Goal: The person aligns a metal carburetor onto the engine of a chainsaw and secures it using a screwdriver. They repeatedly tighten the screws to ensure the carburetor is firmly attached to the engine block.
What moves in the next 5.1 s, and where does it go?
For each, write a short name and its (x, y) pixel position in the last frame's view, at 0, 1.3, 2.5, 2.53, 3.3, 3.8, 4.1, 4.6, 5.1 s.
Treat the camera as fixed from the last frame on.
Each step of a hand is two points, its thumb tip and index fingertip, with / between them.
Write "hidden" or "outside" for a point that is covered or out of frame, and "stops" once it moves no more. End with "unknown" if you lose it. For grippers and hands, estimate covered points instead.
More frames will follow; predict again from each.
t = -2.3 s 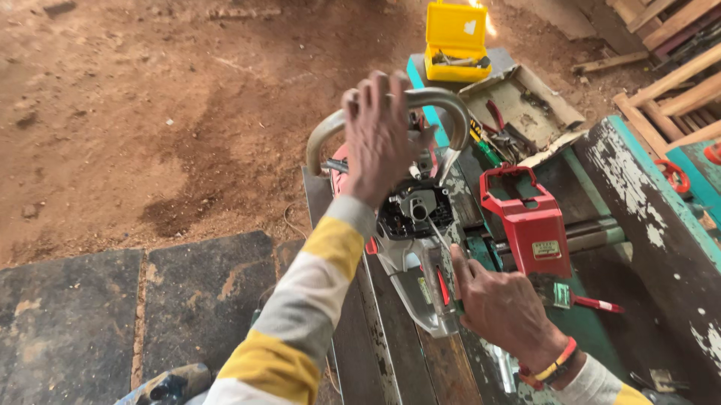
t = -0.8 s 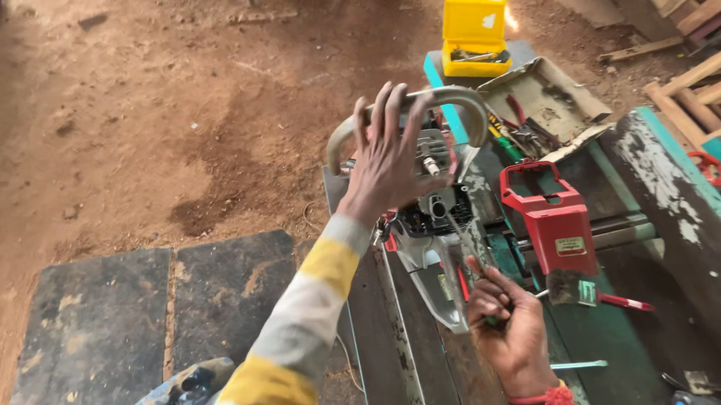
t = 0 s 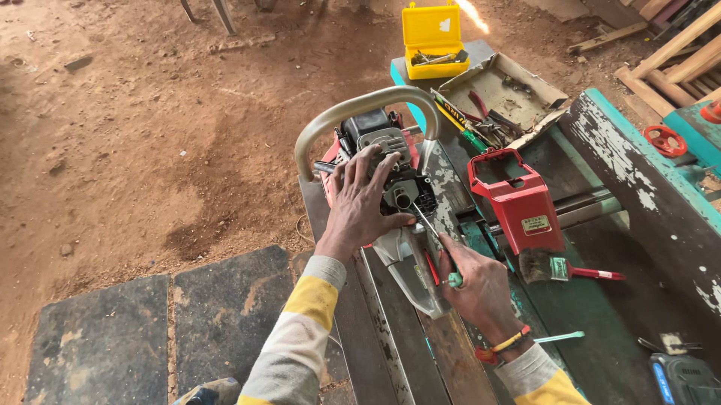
green T-handle screwdriver: (439, 243) (416, 254) (434, 259) (434, 261) (406, 261) (406, 260) stops
red and grey chainsaw: (389, 197) (375, 208) (374, 212) (375, 212) (375, 209) stops
left hand: (414, 226)/(395, 153) (399, 176)/(363, 136) (399, 175)/(370, 142) (399, 178)/(370, 141) (373, 228)/(369, 143) (374, 227)/(368, 143) (374, 227)/(368, 142) (374, 227)/(367, 142) (375, 204)/(359, 134)
right hand: (443, 255)/(441, 232) (432, 271)/(422, 232) (440, 260)/(425, 250) (441, 264)/(428, 254) (406, 273)/(409, 250) (407, 270)/(407, 248) stops

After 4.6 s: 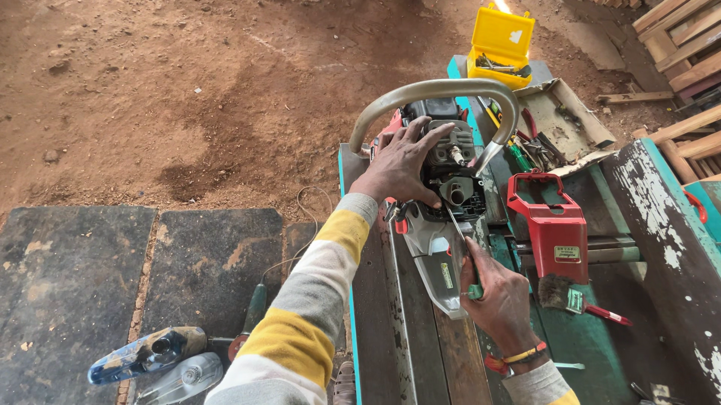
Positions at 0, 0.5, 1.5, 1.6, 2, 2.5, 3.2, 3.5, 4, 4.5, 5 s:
green T-handle screwdriver: (464, 247) (465, 246) (461, 243) (460, 242) (462, 247) (501, 278) (495, 246) (483, 239) (486, 237) (486, 232) (486, 239)
left hand: (433, 211)/(452, 124) (441, 188)/(440, 113) (464, 146)/(436, 113) (464, 145)/(436, 113) (463, 146)/(437, 114) (464, 146)/(437, 117) (469, 145)/(443, 114) (467, 145)/(442, 114) (469, 143)/(441, 109) (473, 134)/(446, 112) (471, 138)/(448, 115)
right hand: (467, 260)/(469, 238) (467, 259)/(469, 235) (460, 250)/(458, 233) (460, 251)/(455, 235) (473, 250)/(453, 237) (493, 271)/(478, 254) (493, 254)/(492, 236) (486, 274)/(491, 230) (487, 256)/(486, 226) (485, 249)/(484, 224) (495, 246)/(477, 234)

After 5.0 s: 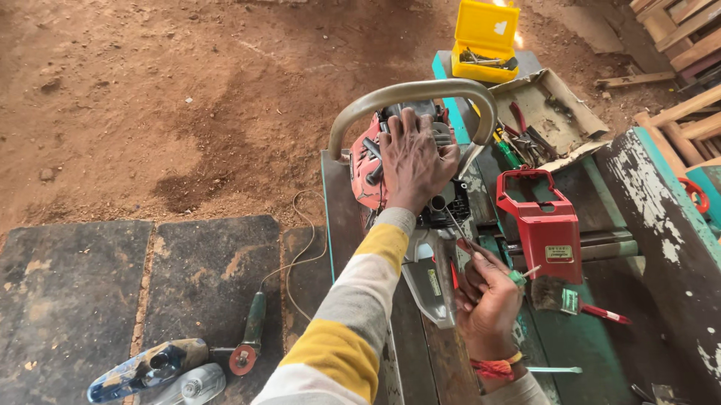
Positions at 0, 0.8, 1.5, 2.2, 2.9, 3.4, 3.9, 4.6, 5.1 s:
green T-handle screwdriver: (471, 247) (452, 261) (451, 257) (446, 255) (449, 247) (443, 250) (442, 253) (495, 307) (500, 296)
red and grey chainsaw: (419, 197) (422, 197) (423, 198) (422, 198) (418, 191) (415, 192) (416, 195) (430, 211) (438, 200)
left hand: (450, 144)/(426, 122) (447, 149)/(430, 117) (448, 148)/(431, 118) (448, 149)/(431, 118) (448, 152)/(425, 117) (445, 150)/(422, 117) (446, 149)/(426, 117) (420, 208)/(419, 192) (420, 193)/(420, 183)
right hand: (480, 254)/(463, 242) (456, 267)/(457, 247) (453, 266)/(455, 244) (450, 265)/(452, 244) (447, 252)/(438, 239) (440, 257)/(432, 240) (436, 260)/(427, 244) (493, 330)/(484, 281) (490, 211)/(488, 191)

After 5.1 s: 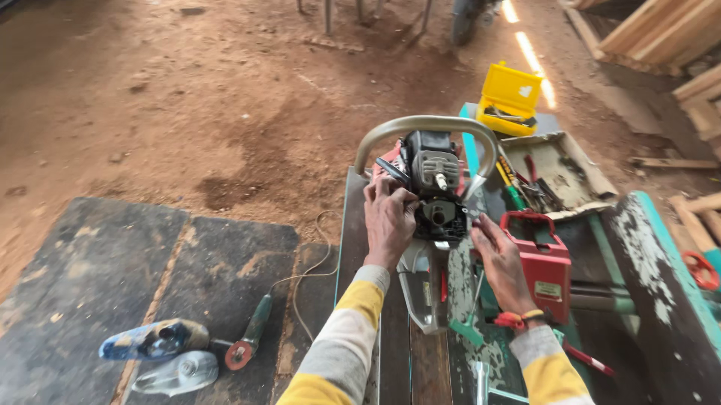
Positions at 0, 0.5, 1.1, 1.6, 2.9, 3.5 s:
left hand: (413, 206)/(415, 196) (414, 203)/(416, 198) (419, 214)/(412, 195) (411, 202)/(412, 192) (422, 225)/(409, 204) (420, 226)/(407, 200)
right hand: (473, 231)/(475, 216) (448, 225)/(452, 206) (446, 224)/(452, 205) (447, 224)/(453, 205) (446, 223)/(454, 205) (470, 213)/(467, 209)

